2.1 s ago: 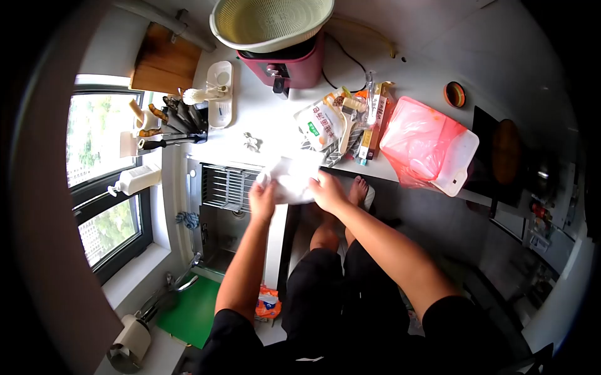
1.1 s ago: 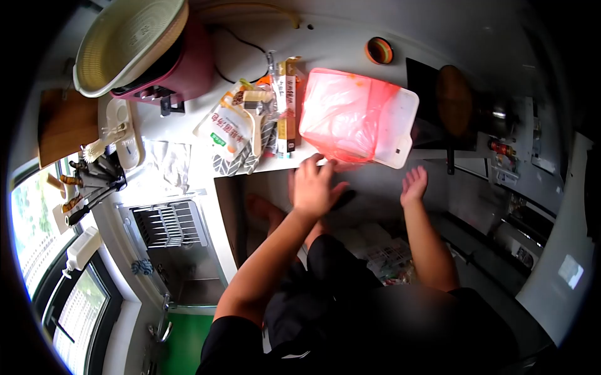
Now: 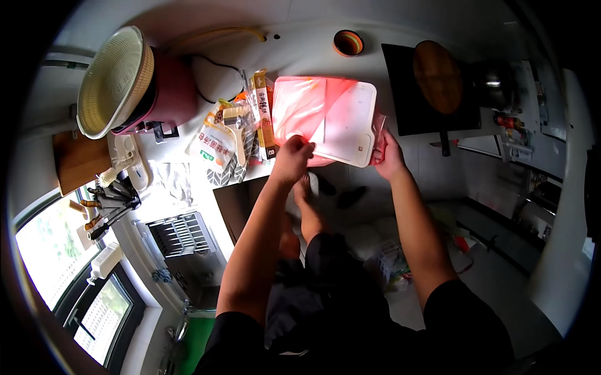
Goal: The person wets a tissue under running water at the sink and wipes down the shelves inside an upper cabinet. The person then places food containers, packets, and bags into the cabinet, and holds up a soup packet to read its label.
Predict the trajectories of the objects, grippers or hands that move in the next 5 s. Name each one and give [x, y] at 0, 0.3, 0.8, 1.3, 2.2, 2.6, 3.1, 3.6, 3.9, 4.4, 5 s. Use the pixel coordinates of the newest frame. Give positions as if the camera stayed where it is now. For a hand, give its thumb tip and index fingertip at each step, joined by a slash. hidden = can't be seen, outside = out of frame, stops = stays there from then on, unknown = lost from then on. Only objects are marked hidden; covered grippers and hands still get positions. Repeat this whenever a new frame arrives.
red plastic bag with containers and white board: [322, 120] [333, 120] [409, 242] hidden hidden hidden hidden hidden hidden hidden hidden
wooden pastry brush: [237, 128] [237, 128] hidden hidden hidden hidden hidden hidden hidden hidden [221, 137]
left hand: [308, 142]/[307, 146] [312, 127]/[314, 132] outside unknown
right hand: [382, 131]/[374, 135] [410, 117]/[405, 124] [531, 252]/[542, 206] unknown

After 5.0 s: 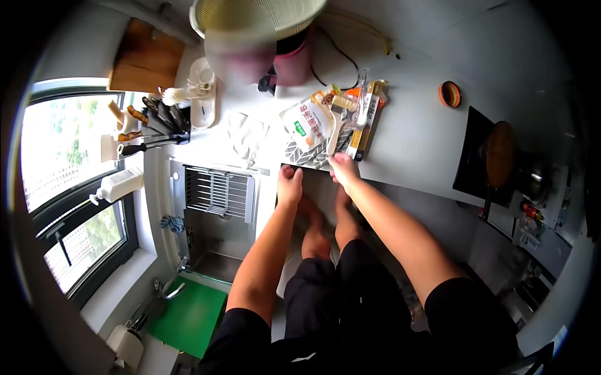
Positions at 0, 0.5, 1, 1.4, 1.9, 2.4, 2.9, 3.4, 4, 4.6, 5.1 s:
white and orange soup packet: [309, 121] [291, 123] [253, 169] [261, 188] [268, 192] [267, 186] [287, 175] [309, 174] [275, 194] [285, 173] hidden
wooden pastry brush: [338, 118] [367, 127] [393, 139] [387, 137] stops
gray chevron oven mitt: [308, 153] [308, 153] [308, 153] [309, 134] [316, 131] [318, 108] [426, 160] [417, 158] stops
pink packet with teal edge: hidden hidden hidden hidden hidden [281, 129] [281, 129] [281, 129] [305, 122] [300, 127] [282, 168]
left hand: [300, 169]/[289, 165] [280, 146]/[278, 135] [233, 199]/[234, 186] [245, 216]/[245, 203] [250, 219]/[251, 207] [247, 214]/[248, 199] [257, 191]/[259, 178] [266, 163]/[291, 157] [269, 196]/[270, 189] [276, 167]/[280, 164] [278, 189]/[278, 179]
right hand: [328, 157]/[333, 157] [354, 153]/[358, 148] [372, 150]/[376, 141] [324, 126]/[315, 118] [331, 131]/[335, 106] [336, 109]/[333, 103] [433, 166]/[431, 164] [322, 171]/[320, 157] [320, 150]/[317, 139] [347, 132]/[337, 126] [316, 158]/[320, 148]

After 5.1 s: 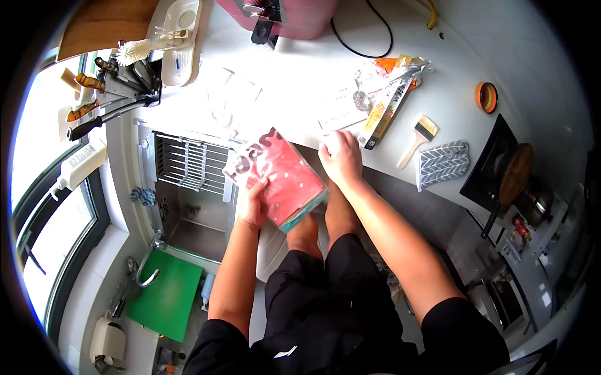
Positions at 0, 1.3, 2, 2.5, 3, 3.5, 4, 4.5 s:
white and orange soup packet: hidden [294, 207] [306, 192] [315, 182] [315, 213] outside outside hidden
pink packet with teal edge: [280, 180] [300, 163] [309, 147] [324, 135] [344, 190] hidden hidden hidden
small white packet with red print: [340, 111] [301, 164] [309, 147] [316, 139] [314, 167] outside hidden hidden
small metal strainer in clear wrapper: [385, 86] [379, 92] [359, 107] [317, 157] [335, 214] hidden hidden hidden
long gold and white foil box: [389, 105] [389, 105] [389, 105] [389, 105] [441, 143] hidden hidden hidden
left hand: [267, 180]/[269, 164] [278, 161]/[288, 152] [295, 151]/[298, 142] [301, 144]/[299, 133] [294, 171]/[293, 155] outside unknown
right hand: [323, 145]/[330, 132] [394, 90]/[388, 75] [371, 127]/[379, 121] [350, 130]/[364, 123] [403, 130]/[411, 118] unknown

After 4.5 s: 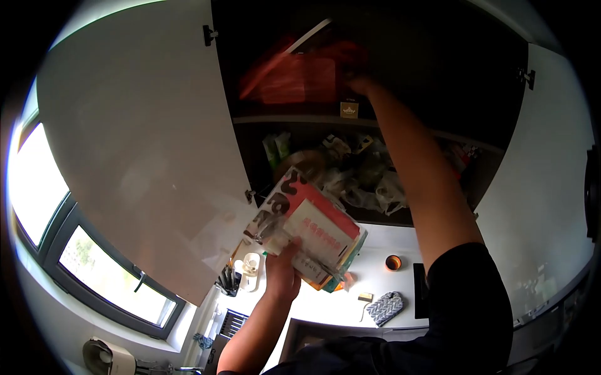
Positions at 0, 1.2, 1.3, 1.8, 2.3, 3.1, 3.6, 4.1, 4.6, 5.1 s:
white and orange soup packet: [317, 285] hidden hidden [318, 268] [317, 267] [363, 184] [379, 111] stops
pink packet with teal edge: [308, 230] [314, 217] [314, 217] [315, 214] [320, 216] [371, 146] [390, 103] [367, 100] [374, 98] [382, 90]
small white packet with red print: [316, 236] [320, 224] [320, 224] [320, 223] [325, 225] [371, 135] [381, 89] [360, 92] [365, 90] [370, 83]
small metal strainer in clear wrapper: [293, 251] [305, 243] [305, 241] [304, 236] [310, 237] [355, 138] [376, 83] hidden hidden hidden
long gold and white foil box: [350, 101] [387, 102] [389, 103] [473, 121] [482, 124] [476, 122] stops
left hand: [297, 242]/[295, 230] [302, 227]/[300, 216] [302, 227]/[299, 216] [304, 226]/[300, 213] [308, 225]/[305, 213] [354, 119]/[359, 120] [361, 71]/[372, 78] [348, 106]/[342, 93] [359, 98]/[351, 90] [364, 91]/[360, 84]
right hand: [335, 78]/[340, 75] [418, 110]/[414, 96] [417, 110]/[415, 97] [487, 125]/[490, 116] [486, 115]/[491, 109] [376, 137]/[394, 109] [390, 89]/[396, 89] [365, 83]/[367, 90] [371, 90]/[374, 91] [383, 70]/[382, 69]

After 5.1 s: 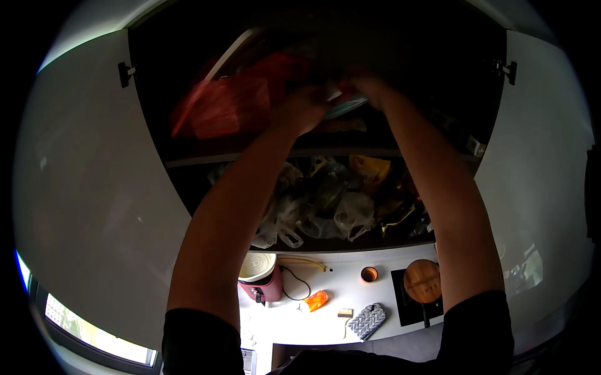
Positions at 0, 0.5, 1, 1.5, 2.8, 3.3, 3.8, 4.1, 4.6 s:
white and orange soup packet: [342, 126] [342, 126] [348, 105] [369, 103] [269, 280] [275, 278] [277, 279] stops
pink packet with teal edge: [346, 98] [410, 123] hidden hidden hidden hidden hidden hidden hidden
small white packet with red print: [332, 92] [324, 94] [314, 89] hidden hidden hidden hidden hidden hidden
left hand: [326, 104]/[319, 94] [313, 100]/[312, 96] [305, 98]/[302, 97] [316, 127]/[318, 122] [249, 290]/[257, 277] [237, 283]/[259, 275] [238, 283]/[260, 276] [235, 278]/[261, 273] [235, 277]/[262, 272]
right hand: [348, 74]/[345, 72] [412, 99]/[414, 94] [356, 100]/[358, 95] [399, 114]/[392, 99] [306, 296]/[303, 294] [315, 297]/[311, 292] [318, 300]/[314, 297] [320, 297]/[315, 296] [325, 297]/[313, 292]

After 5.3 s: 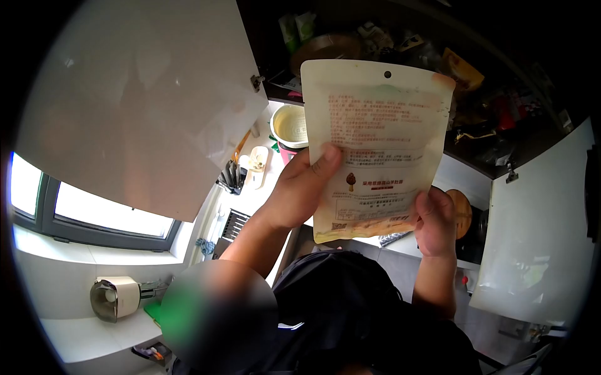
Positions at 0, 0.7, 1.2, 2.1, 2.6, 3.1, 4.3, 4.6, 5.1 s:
white and orange soup packet: [374, 152] [371, 142] [371, 135] [369, 201] [369, 201] [320, 183] [180, 284] [178, 286] [231, 313]
left hand: [332, 145]/[355, 142] [319, 127]/[352, 125] [326, 138]/[353, 125] [331, 237]/[340, 206] [330, 237]/[339, 205] [281, 200]/[293, 175] [176, 309]/[170, 291] [176, 314]/[169, 297] [231, 333]/[232, 328]
right hand: [425, 195]/[405, 188] [452, 199]/[418, 207] [429, 220]/[417, 205] [450, 212]/[440, 198] [452, 213]/[443, 199] [397, 215]/[384, 202] [217, 286]/[211, 277] [212, 283]/[208, 276] [232, 294]/[224, 288]

